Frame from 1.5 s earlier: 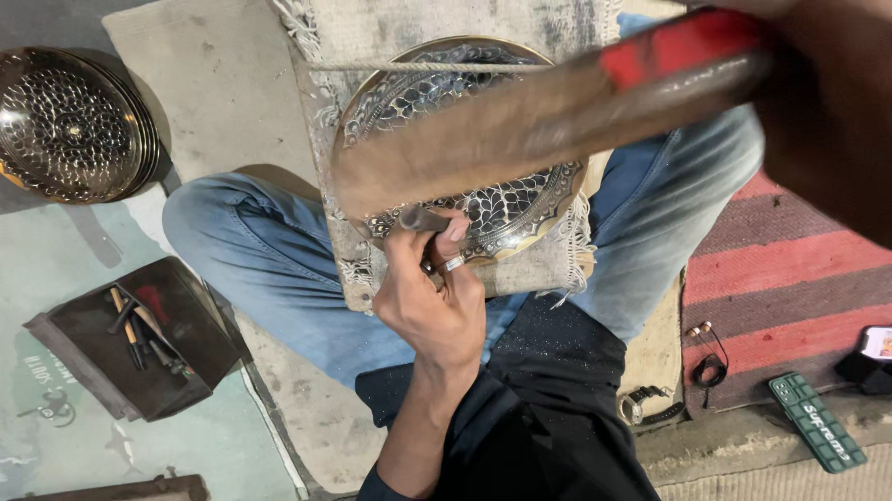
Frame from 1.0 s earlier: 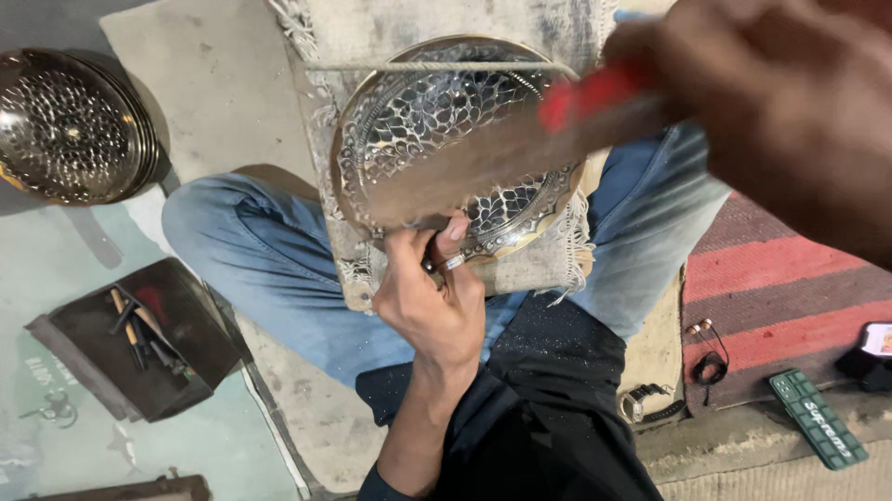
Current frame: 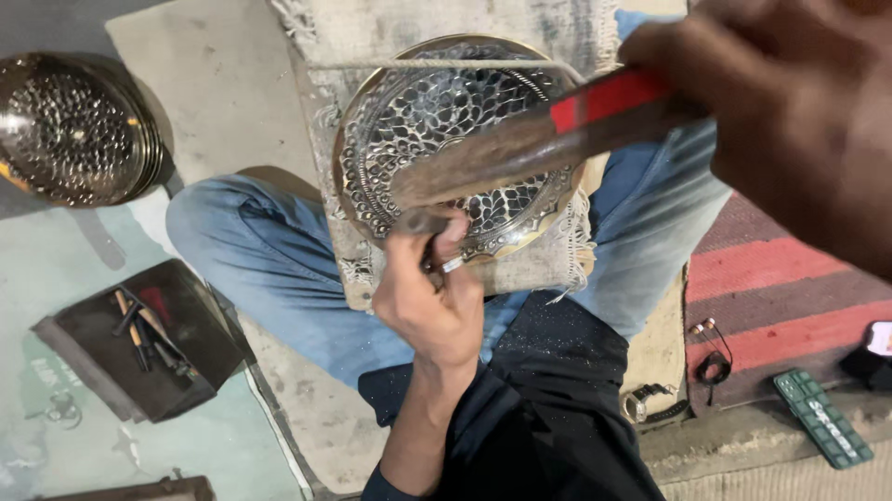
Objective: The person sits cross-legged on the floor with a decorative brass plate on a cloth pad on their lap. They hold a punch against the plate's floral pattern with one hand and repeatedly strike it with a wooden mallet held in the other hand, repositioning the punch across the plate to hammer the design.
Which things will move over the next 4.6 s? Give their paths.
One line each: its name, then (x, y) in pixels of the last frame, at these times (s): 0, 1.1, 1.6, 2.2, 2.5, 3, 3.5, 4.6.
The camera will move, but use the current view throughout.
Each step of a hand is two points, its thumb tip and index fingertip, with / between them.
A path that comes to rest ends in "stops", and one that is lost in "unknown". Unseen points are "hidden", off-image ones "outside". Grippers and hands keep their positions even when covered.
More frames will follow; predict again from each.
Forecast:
wooden mallet with red tape: (544, 139) (778, 207) (692, 226) (733, 208) (712, 208) (758, 218) (697, 209) (646, 225)
metal punch: (425, 223) (522, 208) (537, 214) (531, 214) (537, 221) stops
left hand: (441, 241)/(436, 211) (464, 221)/(531, 199) (479, 214)/(540, 198) (491, 220)/(534, 195) (476, 219)/(536, 204) (473, 217)/(533, 205) (493, 222)/(538, 201) (473, 218)/(527, 207)
right hand: (677, 84)/(629, 47) (657, 259)/(698, 221) (682, 228)/(695, 222) (675, 235)/(734, 215) (667, 231)/(718, 218) (663, 227)/(690, 214) (671, 225)/(724, 206) (658, 237)/(677, 222)

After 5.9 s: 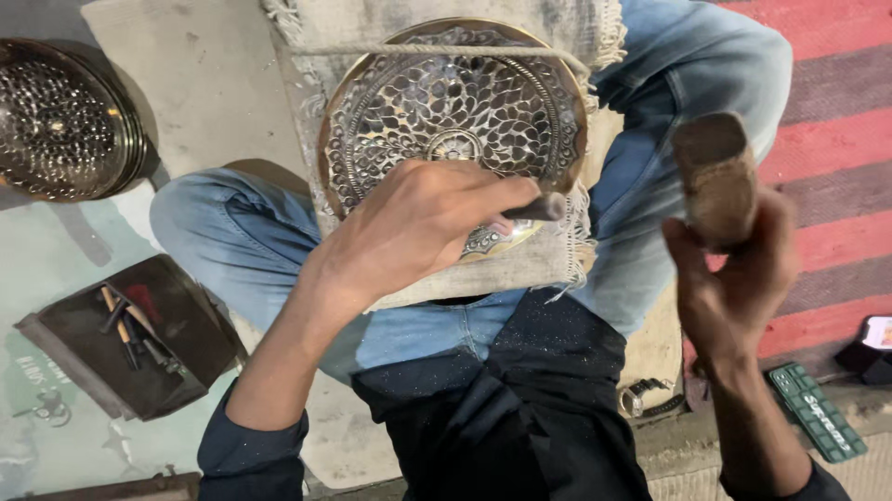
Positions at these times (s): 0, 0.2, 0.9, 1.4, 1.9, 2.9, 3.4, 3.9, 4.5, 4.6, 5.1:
wooden mallet with red tape: (718, 184) (768, 211) (656, 194) (639, 194) (723, 193) (805, 193) (829, 79) (840, 76) (661, 133) (759, 91) (738, 95)
metal punch: (532, 209) (533, 209) (531, 204) (535, 205) (537, 204) (515, 181) stops
left hand: (487, 206)/(533, 186) (478, 203)/(530, 186) (480, 203)/(526, 187) (488, 200)/(528, 186) (477, 202)/(529, 183) (496, 182)/(529, 155) (474, 185)/(513, 148) (477, 187)/(511, 153) (472, 189)/(504, 160) (469, 195)/(505, 153) (466, 190)/(508, 150)
right hand: (668, 220)/(722, 193) (679, 219)/(726, 178) (686, 206)/(717, 174) (676, 220)/(689, 192) (656, 207)/(688, 206) (685, 216)/(738, 170) (763, 147)/(797, 119) (728, 153)/(796, 79) (740, 135)/(723, 94) (689, 145)/(743, 109) (669, 151)/(734, 100)

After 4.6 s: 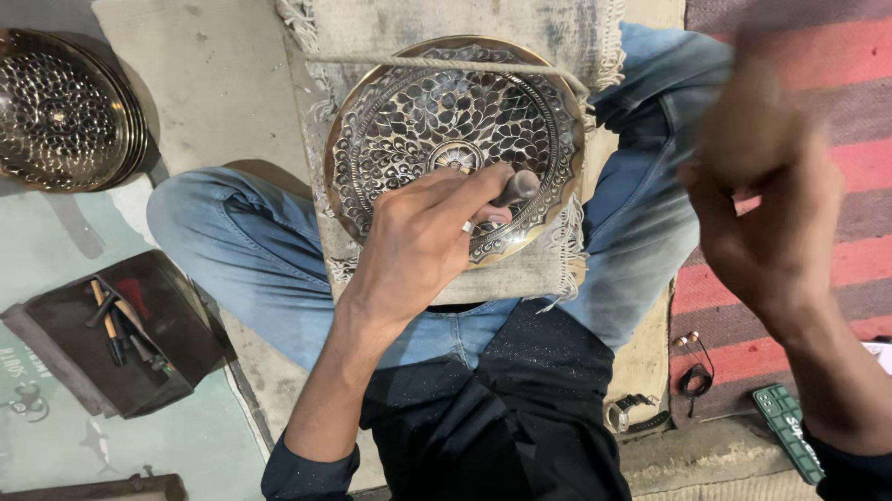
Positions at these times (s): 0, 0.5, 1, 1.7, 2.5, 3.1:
wooden mallet with red tape: (750, 118) (730, 121) (674, 152) (810, 103) (640, 86) (592, 129)
metal punch: (516, 188) (515, 189) (516, 189) (449, 182) (453, 190) (452, 196)
left hand: (467, 205)/(504, 166) (464, 200)/(507, 163) (464, 205)/(506, 164) (459, 182)/(464, 154) (454, 200)/(455, 168) (446, 220)/(451, 173)
right hand: (683, 167)/(734, 135) (663, 172)/(726, 125) (679, 170)/(705, 141) (692, 174)/(745, 111) (730, 74)/(736, 28) (708, 95)/(700, 53)

